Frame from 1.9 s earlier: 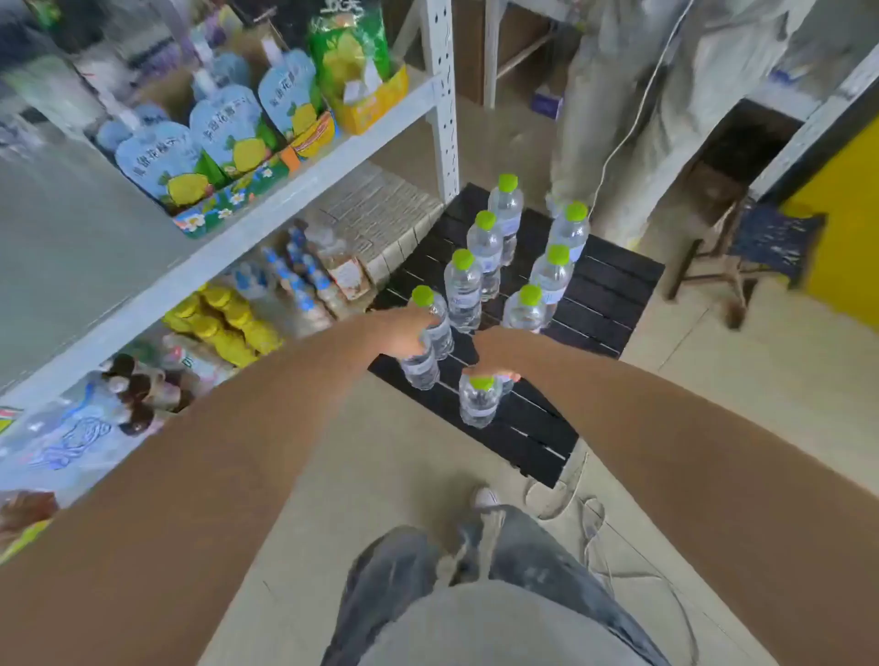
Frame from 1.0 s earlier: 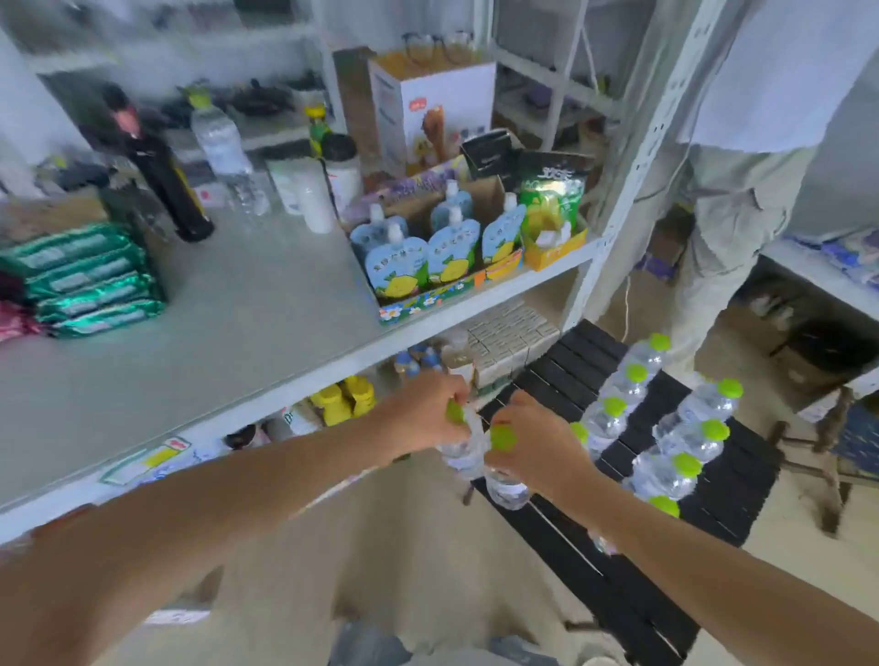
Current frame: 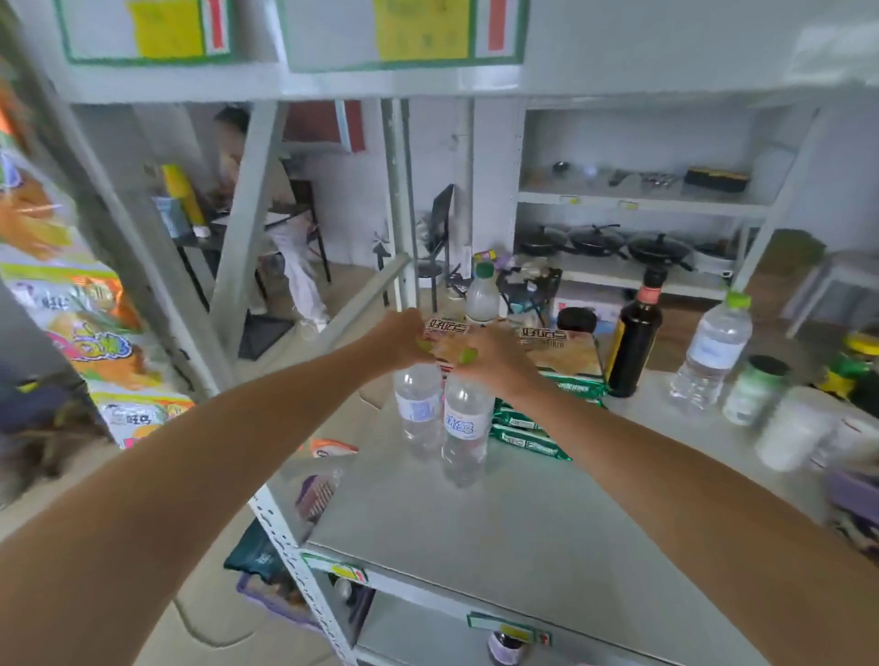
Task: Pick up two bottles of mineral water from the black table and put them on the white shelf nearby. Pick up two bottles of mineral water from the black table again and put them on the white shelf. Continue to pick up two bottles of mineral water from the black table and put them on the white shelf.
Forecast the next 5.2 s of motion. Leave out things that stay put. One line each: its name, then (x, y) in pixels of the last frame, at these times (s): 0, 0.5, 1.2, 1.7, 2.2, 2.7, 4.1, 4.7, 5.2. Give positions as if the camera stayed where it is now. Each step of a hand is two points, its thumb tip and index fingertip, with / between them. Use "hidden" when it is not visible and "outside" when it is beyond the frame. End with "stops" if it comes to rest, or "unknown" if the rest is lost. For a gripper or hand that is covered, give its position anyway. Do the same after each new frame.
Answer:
green-capped water bottle: (419, 402) (420, 401) hidden hidden hidden hidden (416, 370) stops
green-capped water bottle: (466, 419) (470, 403) hidden hidden hidden hidden (485, 389) stops
green-capped water bottle: outside outside outside outside outside outside (395, 448) (401, 435) (401, 435)
left hand: (439, 359)/(422, 333) (430, 349)/(410, 320) outside outside outside outside (405, 394)/(396, 379) (596, 429)/(574, 420) outside
right hand: (449, 368)/(443, 348) (461, 372)/(470, 344) outside unknown

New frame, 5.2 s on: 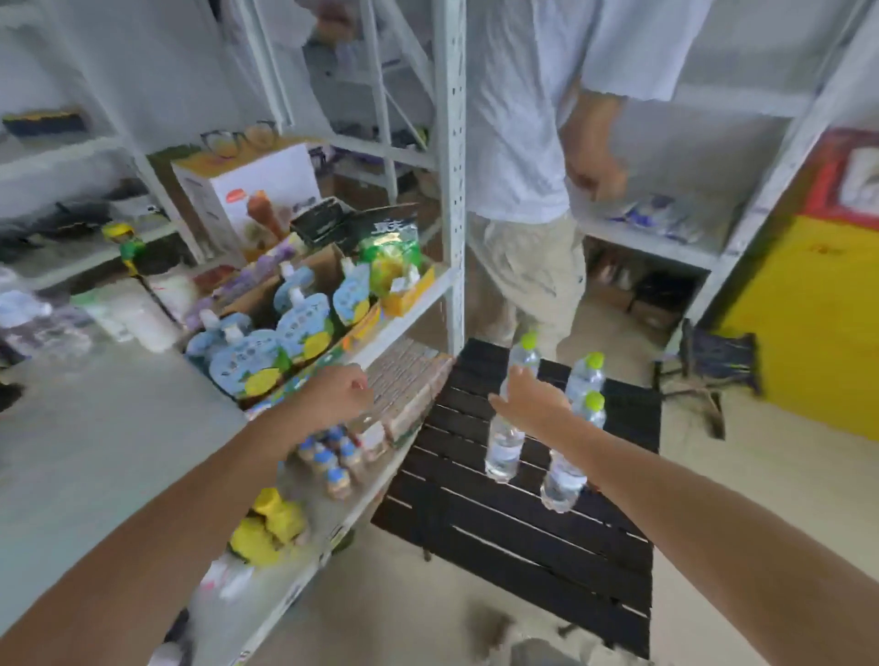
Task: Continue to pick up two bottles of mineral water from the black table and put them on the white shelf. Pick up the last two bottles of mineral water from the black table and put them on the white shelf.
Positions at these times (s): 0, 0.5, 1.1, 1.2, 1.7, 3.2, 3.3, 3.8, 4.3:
green-capped water bottle: (504, 446) (504, 446) (504, 452) (489, 447) (202, 495) outside outside outside outside
green-capped water bottle: (563, 481) (563, 481) (569, 475) (559, 465) (261, 398) outside outside outside outside
left hand: (362, 392)/(363, 401) (514, 423)/(524, 397) (502, 439)/(497, 420) (493, 432)/(487, 413) (182, 450)/(170, 432) outside outside outside (439, 404)/(438, 410)
right hand: (493, 393)/(516, 371) (586, 456)/(580, 431) (565, 458)/(558, 441) (548, 445)/(539, 431) (215, 372)/(209, 342) outside outside (60, 446)/(94, 405) (524, 378)/(534, 366)

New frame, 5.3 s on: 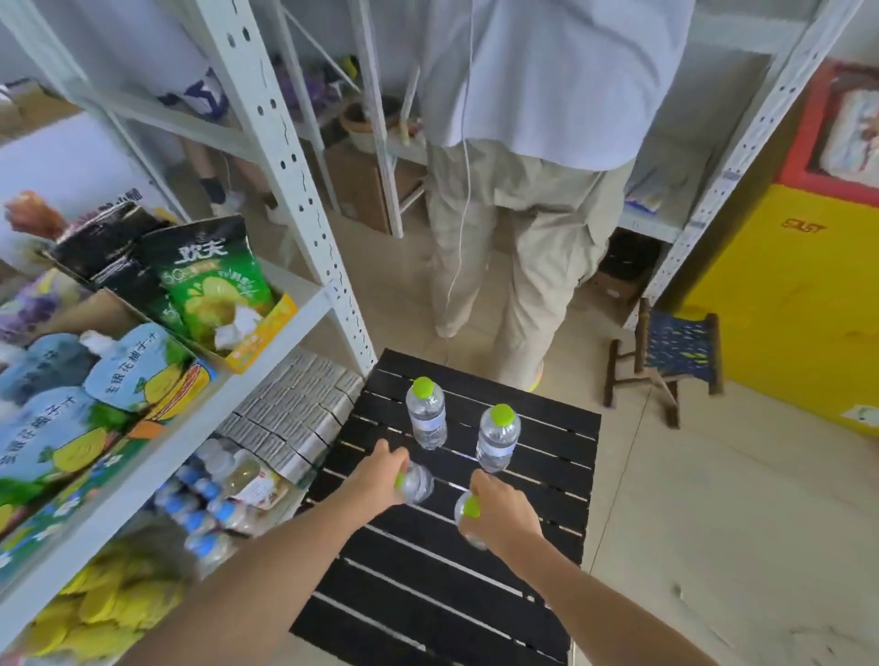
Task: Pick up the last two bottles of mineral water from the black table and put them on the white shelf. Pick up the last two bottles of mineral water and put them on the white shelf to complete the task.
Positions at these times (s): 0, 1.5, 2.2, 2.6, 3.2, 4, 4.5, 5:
green-capped water bottle: (412, 482) outside outside stops
green-capped water bottle: (472, 519) outside outside stops
green-capped water bottle: (427, 413) (427, 413) (427, 413) (427, 413) (431, 422) (339, 474) outside outside
green-capped water bottle: (497, 438) (497, 438) (497, 438) (497, 438) (494, 438) (428, 470) outside outside
left hand: (403, 496)/(401, 469) outside outside outside (424, 407)/(450, 377) (323, 448)/(317, 435) outside outside
right hand: (470, 516)/(475, 496) outside outside (171, 462)/(228, 413) (497, 438)/(504, 397) (395, 429)/(395, 419) outside outside

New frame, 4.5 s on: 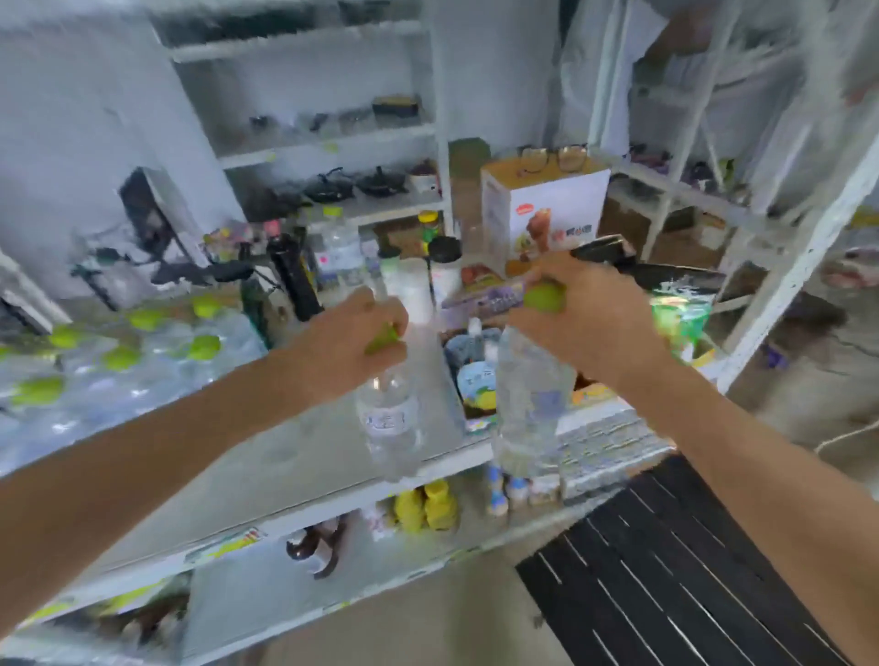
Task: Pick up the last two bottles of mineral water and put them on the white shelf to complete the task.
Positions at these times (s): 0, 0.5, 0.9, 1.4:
green-capped water bottle: (389, 412) (287, 406) (289, 388) (275, 386)
green-capped water bottle: (532, 389) (319, 336) (275, 314) (270, 309)
left hand: (412, 348)/(404, 333) (275, 348)/(272, 335) (294, 337)/(291, 326) (282, 343)/(281, 329)
right hand: (499, 307)/(509, 298) (259, 282)/(270, 275) (246, 297)/(259, 290) (254, 322)/(289, 295)

